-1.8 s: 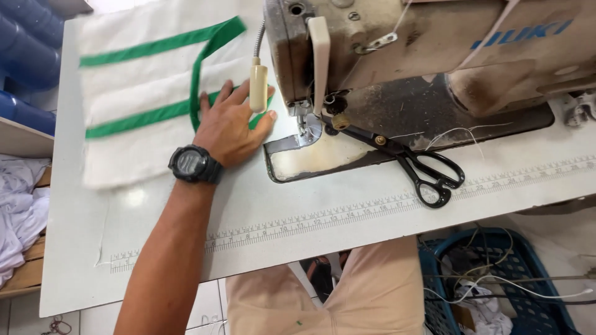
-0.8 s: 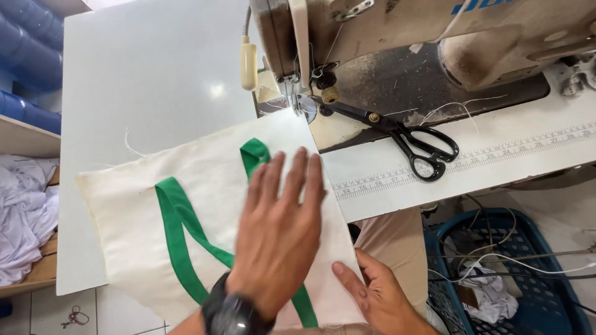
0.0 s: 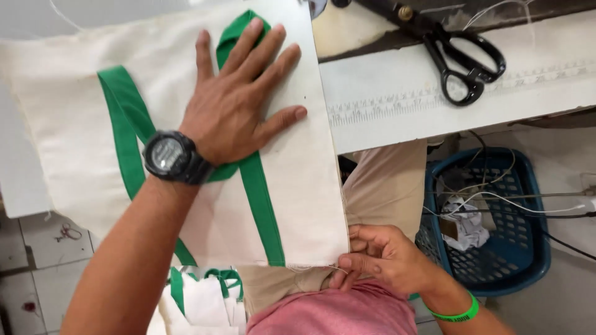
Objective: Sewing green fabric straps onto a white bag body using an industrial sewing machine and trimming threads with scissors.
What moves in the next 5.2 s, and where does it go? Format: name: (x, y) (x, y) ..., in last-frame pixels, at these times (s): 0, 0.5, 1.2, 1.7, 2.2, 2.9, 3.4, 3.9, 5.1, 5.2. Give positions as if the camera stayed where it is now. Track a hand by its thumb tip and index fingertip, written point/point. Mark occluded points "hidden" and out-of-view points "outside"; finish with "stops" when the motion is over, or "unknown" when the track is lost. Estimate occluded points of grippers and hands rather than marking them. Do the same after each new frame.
white bag body with green straps: (186, 140) (198, 144) (186, 136) (176, 127) (179, 115) (183, 114) hidden hidden (178, 126) (179, 128)
black tailor's scissors: (424, 28) (424, 28) (424, 28) (424, 28) (424, 28) (424, 28) (452, 15) outside outside outside
right hand: (341, 261)/(330, 256) (353, 245)/(333, 258) (333, 141)/(329, 122) (311, 148)/(320, 131) (306, 135)/(320, 113) (369, 85)/(376, 52) (457, 37)/(465, 31) outside (361, 176)/(353, 158) (354, 165)/(338, 156)

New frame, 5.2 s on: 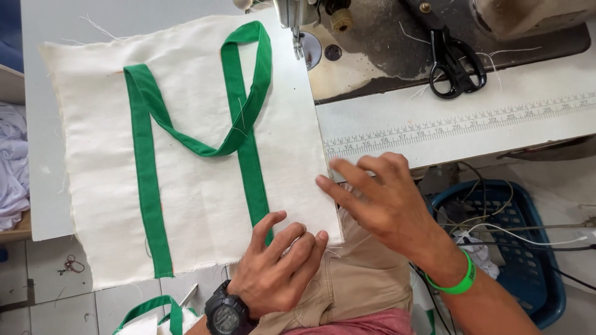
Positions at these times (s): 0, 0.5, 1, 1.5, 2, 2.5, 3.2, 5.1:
black tailor's scissors: (435, 26) (435, 26) (435, 26) (435, 26) (435, 26) (435, 26) (435, 26) (475, 261)
left hand: (314, 248)/(323, 235) (315, 242)/(320, 235) (309, 248)/(318, 237) (312, 247)/(319, 236) (312, 244)/(320, 235) (308, 246)/(317, 236) (311, 245)/(318, 234) (367, 263)/(376, 256)
right hand: (342, 186)/(328, 177) (518, 192)/(528, 180) (377, 177)/(382, 171) (359, 191)/(363, 173) (384, 205)/(393, 196) (413, 202)/(423, 195) (359, 253)/(355, 245) (545, 331)/(533, 241)

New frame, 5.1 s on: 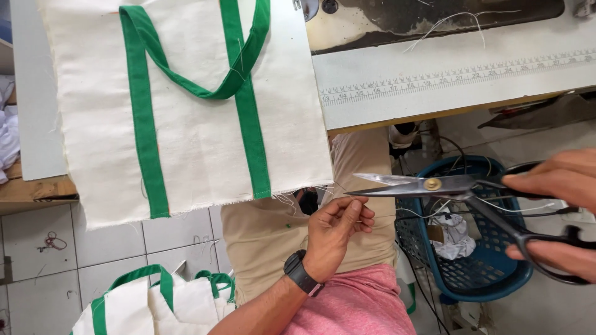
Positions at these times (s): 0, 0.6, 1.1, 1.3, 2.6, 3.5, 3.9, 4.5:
white bag body with green straps: (191, 91) (191, 91) (191, 91) (191, 91) (191, 91) (188, 85) (184, 81) (182, 59)
black tailor's scissors: (456, 186) (426, 187) (414, 171) (418, 183) (481, 111) (403, 33) stops
left hand: (358, 205)/(366, 201) (349, 216)/(357, 216) (363, 216)/(370, 216) (347, 228)/(327, 217) (299, 259)/(303, 241) (310, 102)/(301, 65) (307, 102)/(301, 62) (302, 87)/(297, 45)
right hand: (515, 252)/(507, 175) (489, 243)/(466, 175) (475, 207)/(446, 165) (479, 235)/(456, 172) (531, 148)/(528, 97) (329, 121)/(324, 97) (308, 124)/(310, 110) (297, 102)/(307, 92)

